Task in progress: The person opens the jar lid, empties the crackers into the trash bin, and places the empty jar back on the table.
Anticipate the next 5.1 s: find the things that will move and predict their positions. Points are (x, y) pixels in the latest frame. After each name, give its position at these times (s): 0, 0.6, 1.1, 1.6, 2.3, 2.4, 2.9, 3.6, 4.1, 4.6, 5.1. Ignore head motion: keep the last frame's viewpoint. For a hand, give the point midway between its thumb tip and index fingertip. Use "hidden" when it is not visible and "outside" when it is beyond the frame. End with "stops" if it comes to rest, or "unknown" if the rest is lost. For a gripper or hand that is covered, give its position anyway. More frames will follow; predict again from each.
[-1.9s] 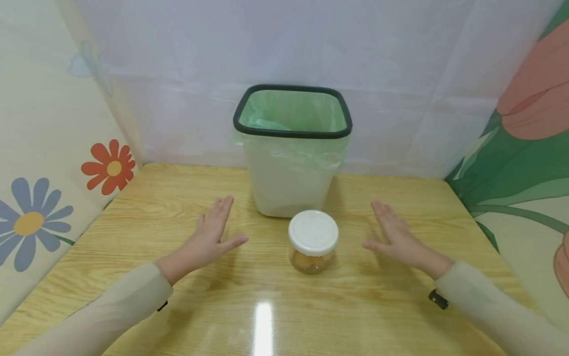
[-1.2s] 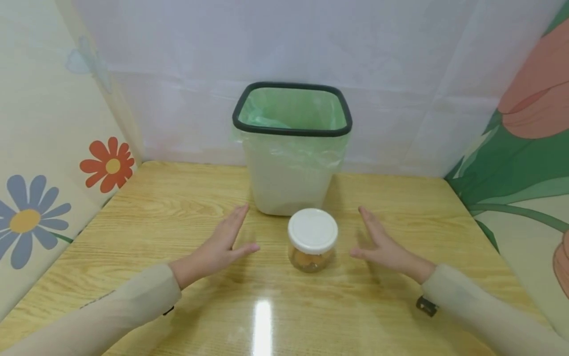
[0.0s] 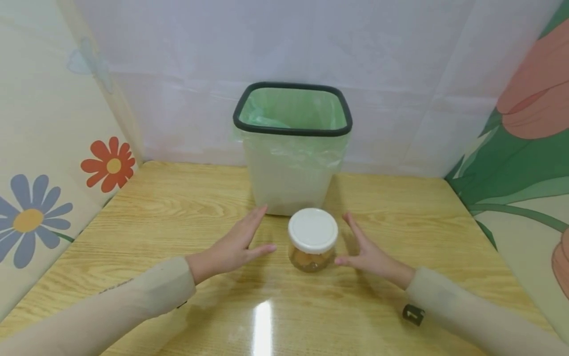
left hand: (261, 225) (269, 227) (279, 228) (291, 228) (297, 225) stops
right hand: (330, 235) (323, 237) (316, 234) (309, 234) stops

